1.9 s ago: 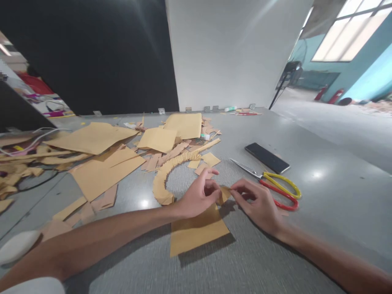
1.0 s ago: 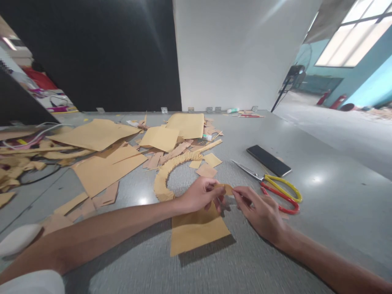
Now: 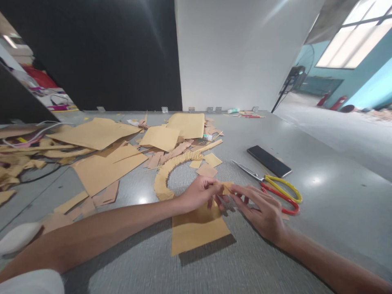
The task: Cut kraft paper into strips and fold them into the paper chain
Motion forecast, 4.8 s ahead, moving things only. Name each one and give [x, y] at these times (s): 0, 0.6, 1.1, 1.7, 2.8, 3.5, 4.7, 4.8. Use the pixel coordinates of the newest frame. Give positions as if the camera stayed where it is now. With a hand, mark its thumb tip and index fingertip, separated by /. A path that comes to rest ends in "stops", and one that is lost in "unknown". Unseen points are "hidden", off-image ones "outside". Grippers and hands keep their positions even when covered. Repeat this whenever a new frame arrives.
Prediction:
small folded kraft paper piece: [226, 189] [226, 192] [225, 190] [226, 190] [223, 189] [226, 193] stops
rectangular kraft paper sheet: [198, 227] [198, 227] [198, 227] [198, 227] [198, 227] [198, 227] [200, 239] [200, 239]
left hand: [227, 186]/[226, 199] [228, 191]/[225, 203] [227, 187]/[224, 203] [228, 188]/[227, 202] [228, 189]/[227, 200] [228, 194]/[227, 203] [234, 198]/[234, 216] [233, 196]/[236, 216]
right hand: [236, 199]/[230, 190] [234, 193]/[230, 193] [236, 194]/[228, 186] [235, 197]/[228, 193] [236, 203]/[225, 195] [229, 197]/[235, 210] [235, 198]/[233, 202] [235, 197]/[234, 201]

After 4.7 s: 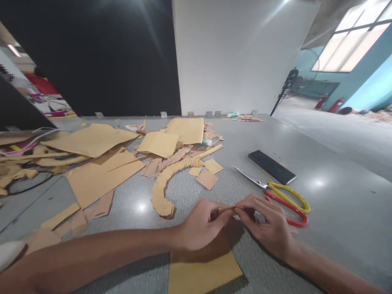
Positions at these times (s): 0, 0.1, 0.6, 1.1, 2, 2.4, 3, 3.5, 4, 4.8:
left hand: [237, 211]/[238, 230] [237, 208]/[241, 231] [237, 206]/[235, 229] [231, 199]/[235, 223] [233, 201]/[233, 221] [234, 203]/[232, 223] [234, 204]/[232, 213] [229, 196]/[229, 210] [233, 202]/[234, 209] [236, 205]/[234, 218]
right hand: [238, 209]/[237, 214] [239, 209]/[238, 213] [237, 209]/[233, 210] [236, 213]/[231, 212] [235, 216]/[227, 213] [234, 212]/[236, 226] [238, 207]/[238, 220] [237, 208]/[233, 212] [238, 207]/[233, 209] [238, 206]/[231, 206]

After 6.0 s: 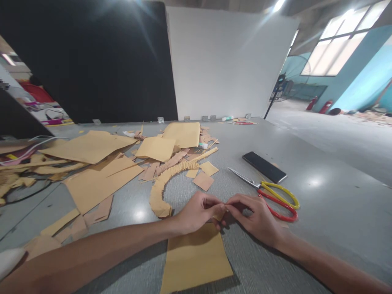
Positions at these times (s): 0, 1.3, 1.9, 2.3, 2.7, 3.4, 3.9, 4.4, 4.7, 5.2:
rectangular kraft paper sheet: [195, 256] [195, 256] [195, 256] [195, 256] [195, 256] [195, 256] [198, 243] [198, 240] stops
left hand: [230, 207]/[232, 219] [230, 206]/[234, 210] [230, 206]/[230, 204] [229, 205]/[233, 209] [229, 204]/[229, 212] [228, 205]/[224, 206] [223, 204]/[223, 206] [227, 213]/[229, 210] stops
right hand: [228, 207]/[228, 212] [228, 204]/[226, 209] [229, 201]/[229, 210] [229, 202]/[227, 210] [228, 203]/[228, 211] [225, 208]/[228, 218] [226, 204]/[231, 221] [227, 203]/[228, 217] [226, 205]/[229, 219] [224, 209]/[227, 221]

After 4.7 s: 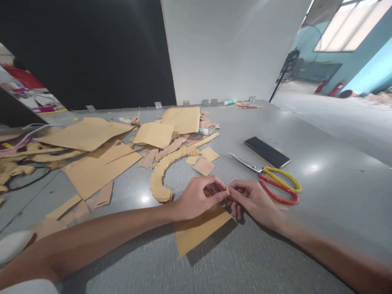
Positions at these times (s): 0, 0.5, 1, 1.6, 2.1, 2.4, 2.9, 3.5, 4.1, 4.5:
small folded kraft paper piece: [228, 193] [225, 194] [225, 193] [224, 190] [224, 195] [227, 197] [229, 200] [229, 200] [224, 186] [223, 188]
left hand: [230, 193]/[228, 193] [232, 195]/[229, 196] [229, 190]/[226, 195] [229, 191]/[226, 194] [229, 194]/[224, 199] [231, 198]/[226, 204] [234, 202]/[224, 210] [232, 195]/[223, 206] [227, 185]/[223, 195] [227, 187]/[226, 195]
right hand: [226, 190]/[229, 202] [224, 193]/[227, 204] [227, 188]/[227, 200] [225, 192]/[228, 201] [225, 196]/[230, 204] [227, 191]/[229, 202] [228, 192]/[231, 200] [228, 190]/[228, 195] stops

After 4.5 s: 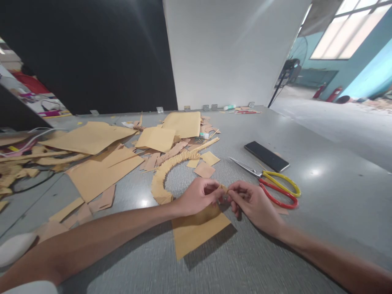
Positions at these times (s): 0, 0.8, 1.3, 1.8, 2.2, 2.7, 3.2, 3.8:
small folded kraft paper piece: [224, 191] [222, 191] [225, 193] [226, 195] [226, 197] [221, 195] [221, 203] [221, 186]
left hand: [228, 190]/[226, 199] [231, 195]/[228, 198] [228, 192]/[230, 197] [231, 196]/[227, 202] [229, 202]/[227, 202] [228, 192]/[226, 187] [230, 203]/[210, 195] [227, 194]/[226, 185]
right hand: [227, 191]/[228, 197] [228, 193]/[227, 198] [229, 191]/[227, 194] [228, 193]/[229, 199] [227, 194]/[228, 200] [228, 196]/[221, 192] [223, 207]/[220, 207] [230, 189]/[228, 191]

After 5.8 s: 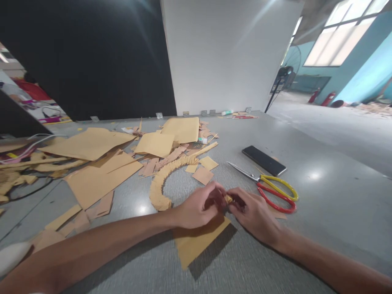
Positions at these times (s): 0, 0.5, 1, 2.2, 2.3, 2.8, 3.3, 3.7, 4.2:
small folded kraft paper piece: [228, 199] [228, 213] [224, 208] [223, 201] [223, 201] [223, 200] [223, 200] [222, 200] [222, 197]
left hand: [221, 206]/[227, 198] [224, 215]/[229, 209] [227, 211]/[228, 207] [229, 212]/[226, 204] [229, 212]/[226, 203] [229, 210]/[227, 199] [229, 208]/[228, 201] [229, 208]/[228, 203] [229, 203]/[226, 202]
right hand: [232, 204]/[226, 203] [234, 213]/[229, 216] [227, 208]/[225, 213] [226, 205]/[227, 205] [226, 206]/[227, 205] [227, 201]/[227, 205] [225, 202]/[226, 203] [226, 200]/[226, 208] [226, 199]/[226, 201]

